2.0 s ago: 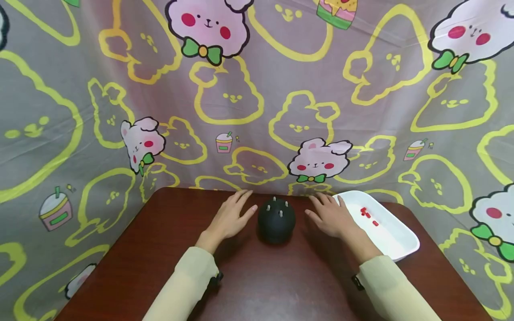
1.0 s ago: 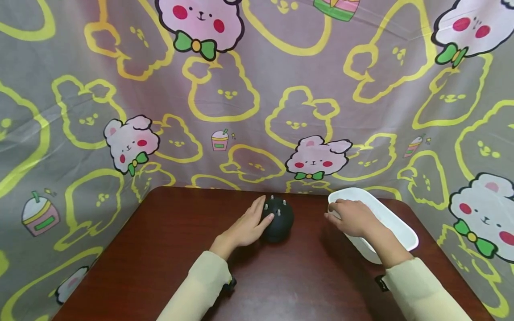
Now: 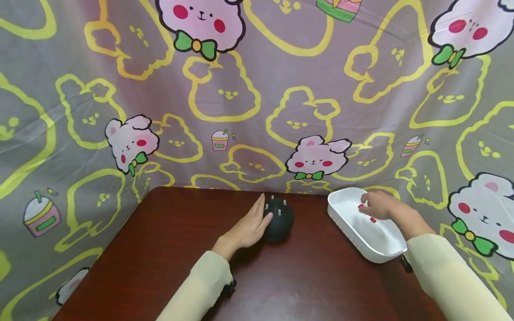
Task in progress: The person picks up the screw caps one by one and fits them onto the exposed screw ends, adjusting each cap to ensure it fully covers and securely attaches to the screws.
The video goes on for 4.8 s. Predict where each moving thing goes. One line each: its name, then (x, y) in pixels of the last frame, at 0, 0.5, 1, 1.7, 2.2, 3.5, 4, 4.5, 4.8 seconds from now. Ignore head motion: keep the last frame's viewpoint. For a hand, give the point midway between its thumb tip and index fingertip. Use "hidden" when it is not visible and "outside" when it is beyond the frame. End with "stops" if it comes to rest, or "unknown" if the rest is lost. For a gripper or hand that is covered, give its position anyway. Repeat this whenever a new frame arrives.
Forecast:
small red screw cap: (373, 219) (373, 219) (373, 219) (371, 225) (368, 227) (357, 206) (354, 204) (344, 200) (336, 199)
right hand: (361, 209) (367, 214) (367, 217) (368, 223) (366, 229) (357, 208) (353, 205) (344, 202) (336, 201)

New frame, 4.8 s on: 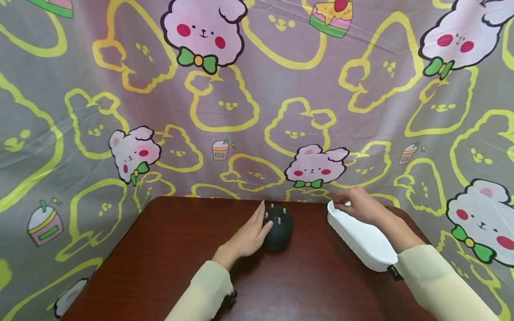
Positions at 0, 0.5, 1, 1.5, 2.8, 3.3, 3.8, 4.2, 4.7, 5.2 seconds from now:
small red screw cap: (335, 206) (327, 206) (317, 205) (309, 205) (289, 203) (281, 203) (276, 204) (274, 203) stops
right hand: (335, 207) (328, 207) (317, 207) (308, 207) (287, 202) (280, 203) (275, 204) (272, 203) stops

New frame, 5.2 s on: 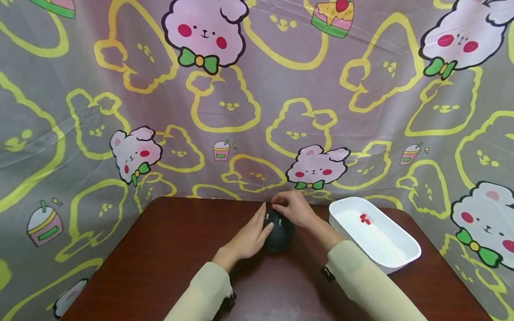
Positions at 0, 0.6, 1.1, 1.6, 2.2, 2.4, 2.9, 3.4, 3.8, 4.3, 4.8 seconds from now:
right hand: (271, 206) (271, 207) (271, 207) (276, 206) (286, 207) (290, 206) (301, 205) (308, 206) (315, 207) (326, 208) (338, 206)

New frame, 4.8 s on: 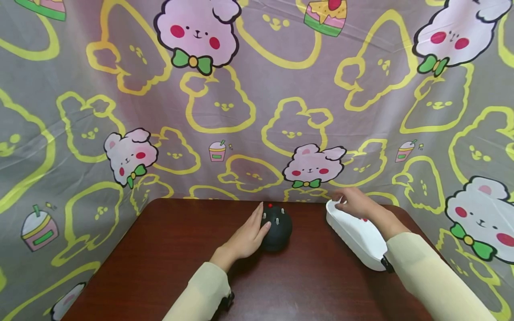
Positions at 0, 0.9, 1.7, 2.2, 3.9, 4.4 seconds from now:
small red screw cap: (359, 214) (359, 214) (359, 214) (359, 214) hidden (355, 226)
right hand: (335, 205) (350, 208) (355, 211) (356, 214) (354, 225) (357, 228)

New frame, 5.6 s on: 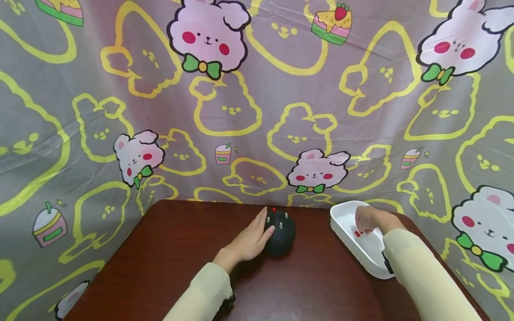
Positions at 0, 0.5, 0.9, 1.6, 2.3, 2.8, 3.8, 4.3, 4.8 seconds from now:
small red screw cap: (361, 231) (355, 223) (350, 215) (341, 207) (333, 206) (328, 205) (313, 205) (306, 207) (302, 207)
right hand: (362, 231) (356, 224) (352, 215) (344, 209) (333, 207) (327, 206) (312, 207) (305, 207) (300, 208)

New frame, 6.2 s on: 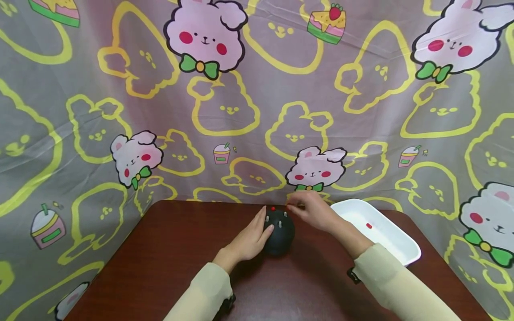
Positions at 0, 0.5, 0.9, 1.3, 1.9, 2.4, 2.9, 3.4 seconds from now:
small red screw cap: (288, 207) (282, 209) (276, 212) (272, 214) (268, 215) stops
right hand: (286, 208) (280, 210) (273, 212) (271, 214) (267, 215) (265, 219) stops

